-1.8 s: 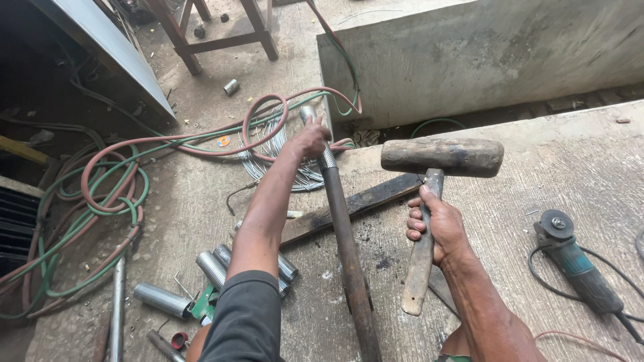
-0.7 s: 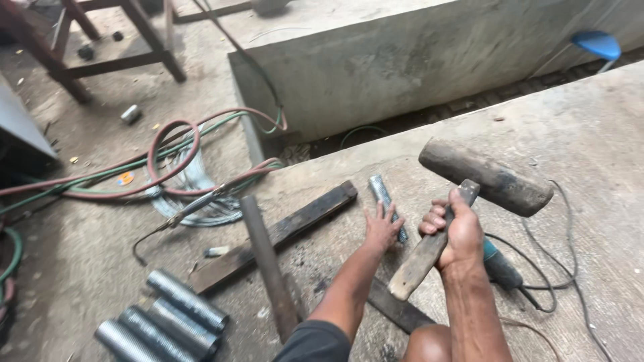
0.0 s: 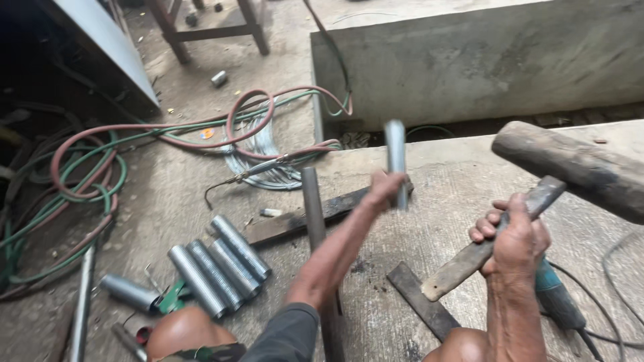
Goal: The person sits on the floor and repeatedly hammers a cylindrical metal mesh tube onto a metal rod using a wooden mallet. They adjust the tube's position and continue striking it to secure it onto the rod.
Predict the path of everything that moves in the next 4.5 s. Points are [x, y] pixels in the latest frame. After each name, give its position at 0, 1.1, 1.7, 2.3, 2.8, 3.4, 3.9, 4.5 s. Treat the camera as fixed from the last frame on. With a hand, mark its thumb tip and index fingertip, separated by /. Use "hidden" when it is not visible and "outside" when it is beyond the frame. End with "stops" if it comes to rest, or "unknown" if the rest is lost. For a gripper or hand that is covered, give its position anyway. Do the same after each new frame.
wooden mallet: [548, 196] [429, 181] [342, 165] [354, 150] [363, 151] [373, 150] [362, 162] [350, 168]
perforated metal mesh tube: [397, 165] [312, 200] [309, 203] [317, 206] [312, 214] [320, 210] stops
left hand: [408, 186]/[406, 185] [318, 203]/[325, 217] [333, 231]/[324, 228] [335, 240]/[325, 236] [334, 253]/[328, 246] [333, 240]/[324, 233] [335, 240]/[330, 235] [337, 245]/[323, 235]
right hand: [518, 200]/[499, 211] [414, 206]/[399, 221] [340, 205]/[337, 216] [339, 188]/[337, 198] [347, 192]/[343, 200] [351, 185]/[346, 193] [344, 197]/[337, 206] [336, 203]/[342, 213]

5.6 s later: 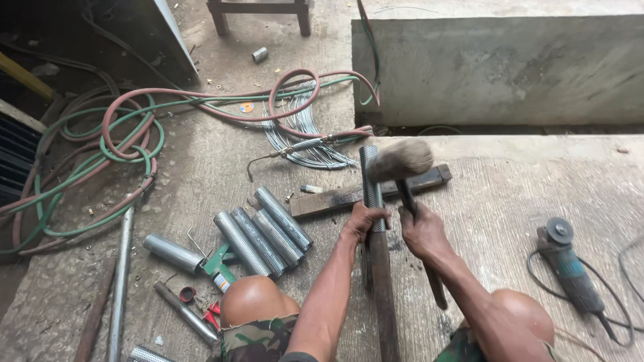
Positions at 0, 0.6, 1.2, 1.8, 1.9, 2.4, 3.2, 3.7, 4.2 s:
wooden mallet: [402, 181] [413, 187] [440, 168] [460, 142] [406, 158] [409, 171] [490, 172] [448, 195] [462, 198]
left hand: [394, 222]/[387, 217] [394, 231]/[379, 220] [396, 229]/[383, 224] [396, 215]/[371, 206] [358, 196]/[370, 206] [391, 216]/[382, 212] [397, 217]/[386, 215] [373, 207]/[374, 201] [368, 203]/[374, 204]
right hand: [395, 218]/[402, 225] [415, 215]/[412, 233] [425, 198]/[417, 215] [432, 170]/[423, 178] [396, 192]/[400, 192] [402, 198]/[403, 211] [456, 203]/[441, 210] [429, 233]/[420, 240] [439, 239]/[430, 240]

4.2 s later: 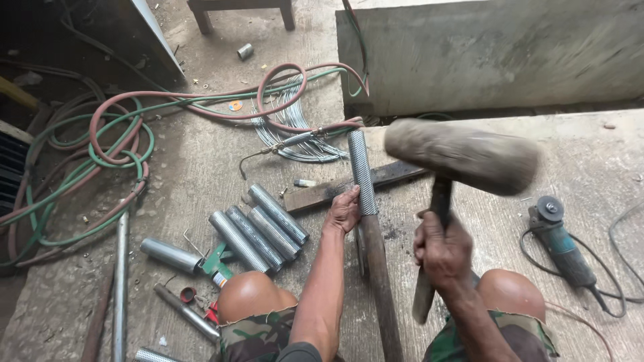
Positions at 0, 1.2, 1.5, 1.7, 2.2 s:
wooden mallet: [448, 181] [447, 179] [416, 169] [458, 191] [438, 184]
perforated metal mesh tube: [362, 173] [362, 170] [359, 168] [361, 168] [351, 130]
left hand: [359, 192]/[365, 193] [363, 187]/[363, 184] [361, 192]/[365, 190] [351, 183]/[361, 185] [366, 147]/[363, 149]
right hand: [428, 222]/[419, 224] [422, 209]/[413, 213] [406, 206]/[400, 220] [426, 218]/[416, 214] [427, 216]/[413, 223]

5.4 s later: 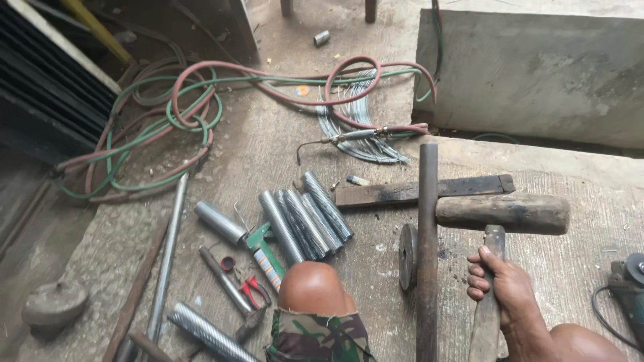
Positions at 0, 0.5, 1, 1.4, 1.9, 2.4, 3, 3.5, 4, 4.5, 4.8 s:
wooden mallet: [496, 234] [496, 233] [507, 236] [506, 235] [504, 230] [572, 216] [582, 216] [578, 218] [521, 184] [577, 161] [492, 161]
perforated metal mesh tube: hidden hidden outside [310, 242] [333, 253] [354, 120] [418, 108] [429, 202] [429, 205] [429, 194] [429, 190]
perforated metal mesh tube: hidden hidden outside [326, 258] [390, 295] stops
right hand: [481, 255]/[471, 265] [479, 253]/[472, 264] [494, 251]/[483, 260] [496, 249]/[484, 259] [495, 248]/[482, 258] [540, 244]/[516, 247] [554, 250]/[527, 251] [544, 247]/[518, 251] [490, 211]/[485, 212] [517, 195]/[507, 199] [485, 199]/[471, 211]

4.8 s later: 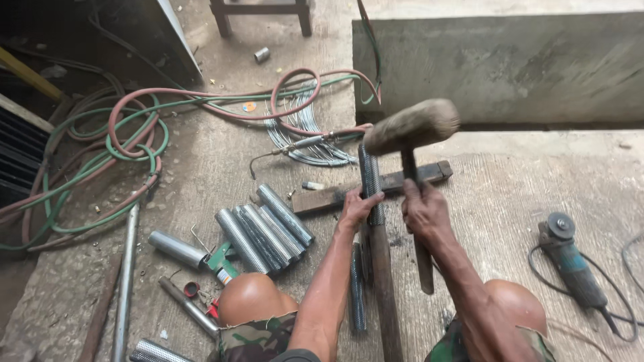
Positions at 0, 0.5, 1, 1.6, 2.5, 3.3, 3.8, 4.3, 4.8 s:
wooden mallet: [409, 151] [415, 170] [436, 200] [419, 233] [419, 233] [440, 213] [401, 202] [405, 185] [401, 164]
perforated metal mesh tube: [371, 184] [370, 190] [370, 185] [368, 179] [369, 165] stops
left hand: [385, 202]/[375, 202] [384, 198]/[367, 195] [385, 190]/[384, 204] [383, 184]/[380, 199] [382, 172]/[380, 187] [367, 176]/[374, 178] [367, 177]/[375, 178] [367, 182]/[373, 181] [379, 200]/[379, 193]
right hand: [409, 185]/[402, 198] [416, 192]/[408, 211] [428, 233]/[440, 243] [390, 332]/[407, 315] [414, 266]/[422, 268] [429, 241]/[432, 250] [400, 242]/[403, 255] [400, 226]/[402, 240] [396, 203]/[394, 218]

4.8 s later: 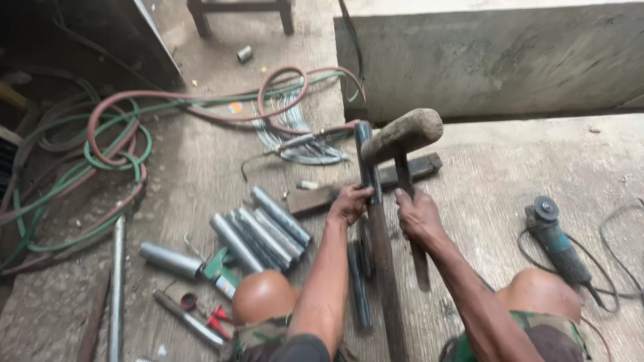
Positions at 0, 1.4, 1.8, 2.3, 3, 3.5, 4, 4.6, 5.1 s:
wooden mallet: [401, 159] [449, 211] [464, 192] [468, 155] [430, 182] [431, 160] [423, 128] [407, 209] [415, 217]
left hand: [378, 197]/[377, 190] [368, 192]/[371, 186] [368, 192]/[374, 189] [368, 193]/[372, 192] [376, 207]/[376, 196] [383, 210]/[377, 200] [379, 207]/[376, 199] [366, 194]/[370, 190] [365, 192]/[371, 191]
right hand: [399, 197]/[398, 213] [424, 248]/[423, 253] [441, 231]/[428, 236] [438, 195]/[425, 205] [414, 222]/[411, 227] [417, 192]/[408, 205] [410, 165]/[403, 176] [416, 245]/[412, 257] [421, 253]/[415, 265]

